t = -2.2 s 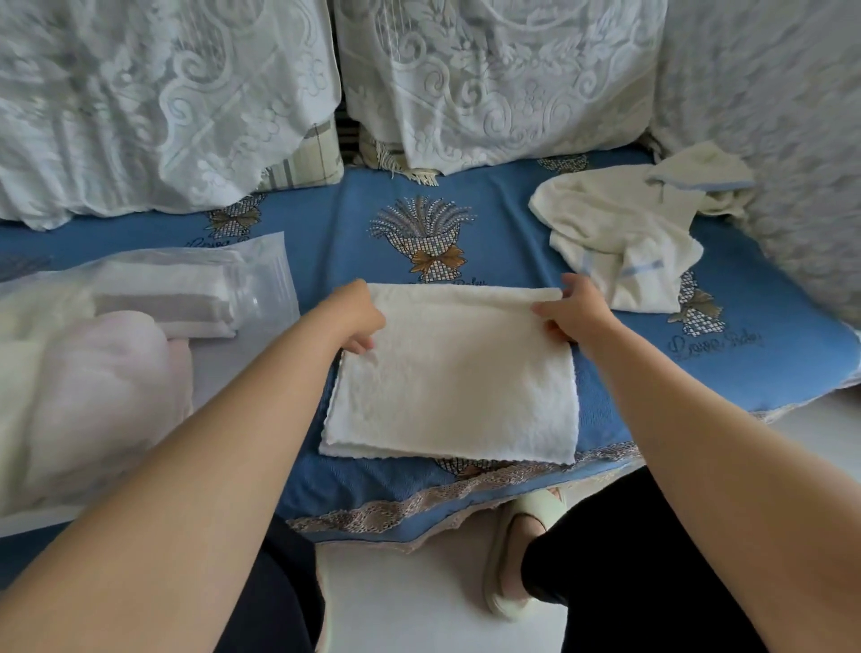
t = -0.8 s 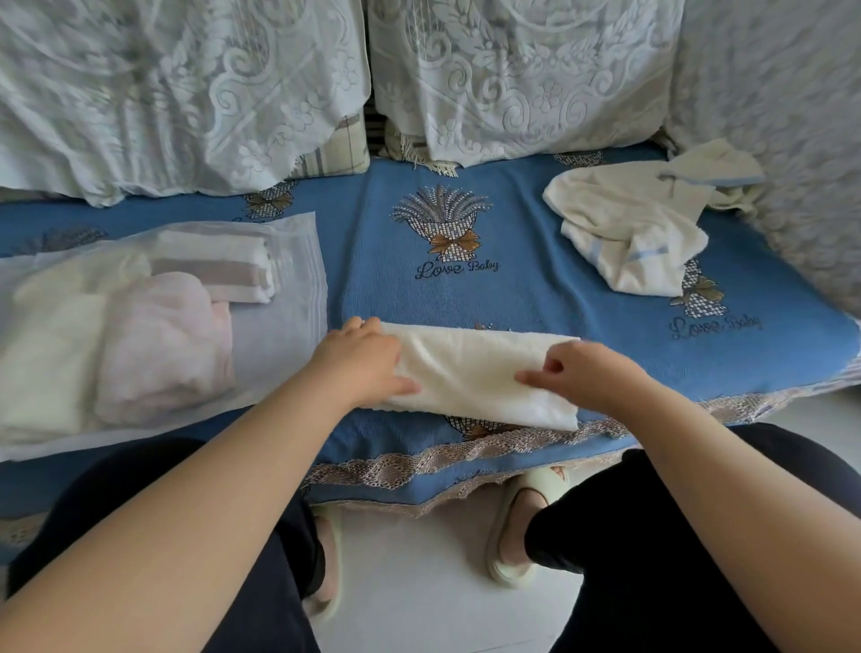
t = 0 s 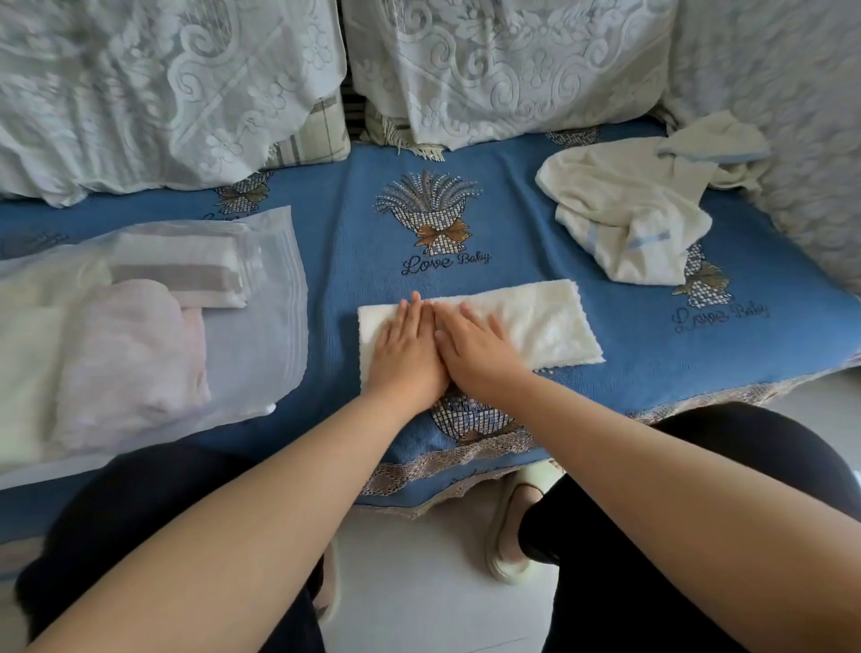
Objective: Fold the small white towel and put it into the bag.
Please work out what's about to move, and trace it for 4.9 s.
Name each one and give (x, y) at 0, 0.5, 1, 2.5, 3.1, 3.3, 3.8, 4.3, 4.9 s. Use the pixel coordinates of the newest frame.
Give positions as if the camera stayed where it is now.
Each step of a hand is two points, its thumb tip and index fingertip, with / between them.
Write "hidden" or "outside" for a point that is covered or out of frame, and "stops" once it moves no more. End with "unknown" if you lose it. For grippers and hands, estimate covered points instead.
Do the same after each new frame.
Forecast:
small white towel: (498, 323) (467, 335) (481, 330) (466, 335) (494, 326) (499, 329) (533, 324) (525, 325) (394, 251)
left hand: (441, 342)/(426, 295) (374, 350)/(366, 295) (388, 343)/(349, 321) (405, 346)/(394, 331) (460, 315)/(458, 292) (453, 311)/(459, 288) (500, 329)/(502, 310) (506, 334)/(505, 313) (269, 360)/(264, 269)
right hand: (435, 331)/(428, 302) (543, 305)/(556, 279) (407, 398)/(394, 353) (489, 319)/(472, 317) (523, 318)/(532, 296) (505, 297)/(517, 299) (583, 319)/(588, 289) (538, 323)/(592, 292) (387, 239)/(396, 236)

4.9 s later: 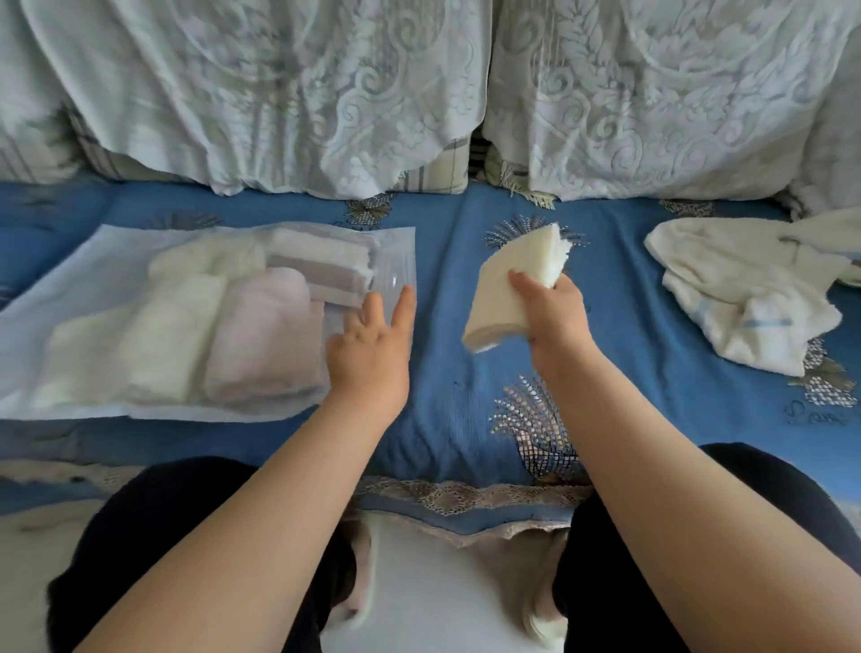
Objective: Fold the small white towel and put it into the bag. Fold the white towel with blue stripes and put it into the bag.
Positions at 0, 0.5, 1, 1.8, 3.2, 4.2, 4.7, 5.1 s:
small white towel: (511, 285) (339, 316) (325, 350) stops
white towel with blue stripes: (753, 276) (753, 276) (753, 276) (739, 274) (652, 327) (551, 363) (585, 345) (605, 333)
vacuum compression bag: (215, 323) (189, 329) (185, 329) (291, 320) stops
left hand: (384, 360)/(400, 281) (360, 328)/(350, 283) (387, 345)/(370, 301) (609, 329)/(601, 299) (567, 305)/(571, 312) (549, 255)/(541, 238) (609, 356)/(584, 348) (669, 373)/(621, 361)
right hand: (513, 274)/(519, 273) (364, 338)/(366, 337) (424, 298)/(398, 333) (678, 335)/(685, 331) (610, 337)/(597, 324) (620, 329)/(620, 337) (674, 314)/(667, 300) (789, 229)/(774, 241)

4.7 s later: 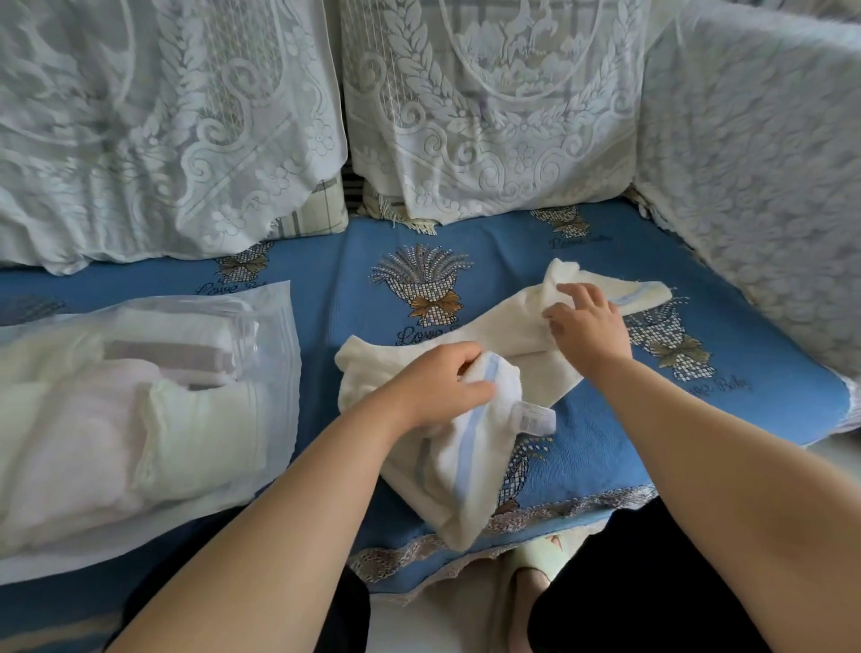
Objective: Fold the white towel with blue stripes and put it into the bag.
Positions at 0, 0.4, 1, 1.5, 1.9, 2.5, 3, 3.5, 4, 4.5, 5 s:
white towel with blue stripes: (498, 357) (512, 343) (534, 426) (541, 423) (541, 427) (517, 461) (501, 462) (509, 464) (601, 532) (557, 514) (520, 391)
left hand: (491, 385)/(464, 383) (541, 396)/(495, 394) (487, 347)/(447, 368) (509, 368)/(527, 370) (505, 362)/(509, 372) (533, 351)/(538, 354) (514, 337)/(513, 342) (528, 317)/(504, 342) (589, 356)/(524, 382) (564, 351)/(489, 347) (206, 235)/(201, 290)
right hand: (555, 322)/(547, 309) (613, 240)/(606, 252) (571, 397)/(593, 414) (616, 361)/(653, 361) (625, 327)/(637, 347) (531, 357)/(517, 352) (525, 358)/(513, 369) (532, 325)/(519, 339) (631, 274)/(608, 308) (682, 231)/(679, 269) outside

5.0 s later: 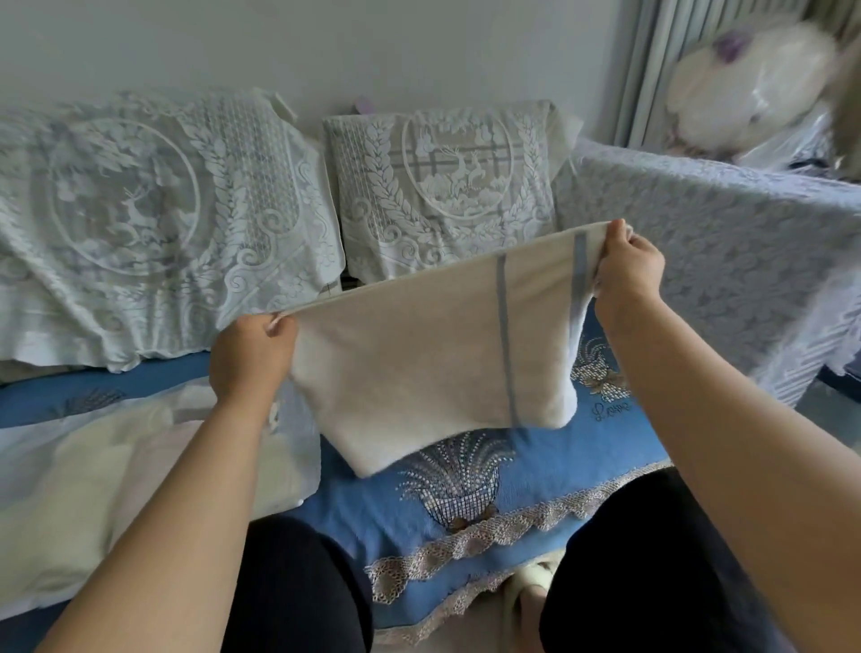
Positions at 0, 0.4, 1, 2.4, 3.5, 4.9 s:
white towel with blue stripes: (444, 350) (437, 348) (447, 438) (459, 396) (414, 401) (446, 377)
left hand: (283, 318)/(277, 350) (279, 276)/(261, 294) (306, 361)/(304, 360) (366, 440)/(377, 414) (371, 427)/(326, 393) (479, 463)/(456, 407)
right hand: (617, 221)/(616, 253) (648, 242)/(646, 272) (560, 308)/(563, 325) (563, 399)/(584, 387) (401, 435)/(406, 425) (461, 424)/(453, 396)

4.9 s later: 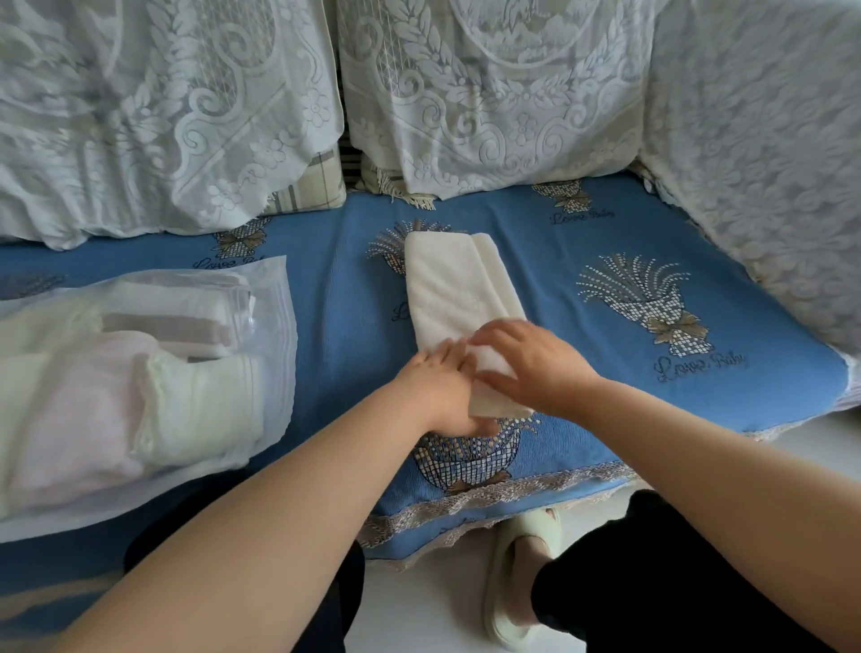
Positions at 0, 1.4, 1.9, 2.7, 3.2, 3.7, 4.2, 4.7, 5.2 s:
white towel with blue stripes: (464, 307) (449, 355) (445, 410) (422, 416) (302, 357) (262, 327) (261, 340) (167, 352) (146, 383)
vacuum compression bag: (121, 390) (121, 390) (121, 390) (121, 390) (26, 410) (5, 410) (10, 412) (4, 418) (6, 420)
left hand: (495, 427)/(474, 345) (451, 456)/(453, 362) (420, 403)/(416, 390) (362, 361)/(364, 334) (225, 375)/(207, 342) (223, 330)/(181, 301) (176, 327)/(179, 295) (210, 374)/(202, 336) (174, 483)/(196, 418)
right hand: (477, 373)/(471, 333) (467, 354)/(474, 334) (468, 421)/(459, 390) (406, 399)/(403, 401) (282, 333)/(297, 346) (262, 317)/(252, 335) (251, 333)/(254, 343) (217, 382)/(194, 406) (148, 354)/(195, 389)

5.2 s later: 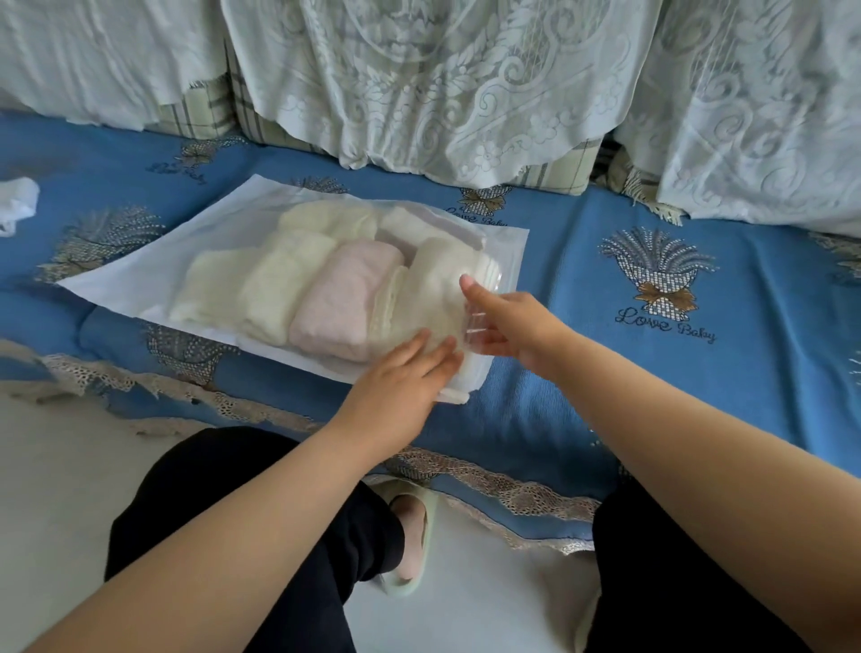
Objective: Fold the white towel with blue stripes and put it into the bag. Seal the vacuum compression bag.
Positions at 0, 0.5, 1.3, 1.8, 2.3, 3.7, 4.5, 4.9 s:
vacuum compression bag: (309, 285) (307, 263) (398, 109) (473, 162) (500, 193) (523, 180) (518, 175) (509, 181)
left hand: (427, 383)/(460, 339) (317, 227)/(328, 226) outside outside outside outside outside outside
right hand: (461, 274)/(458, 315) (527, 297)/(509, 226) outside outside outside outside outside outside

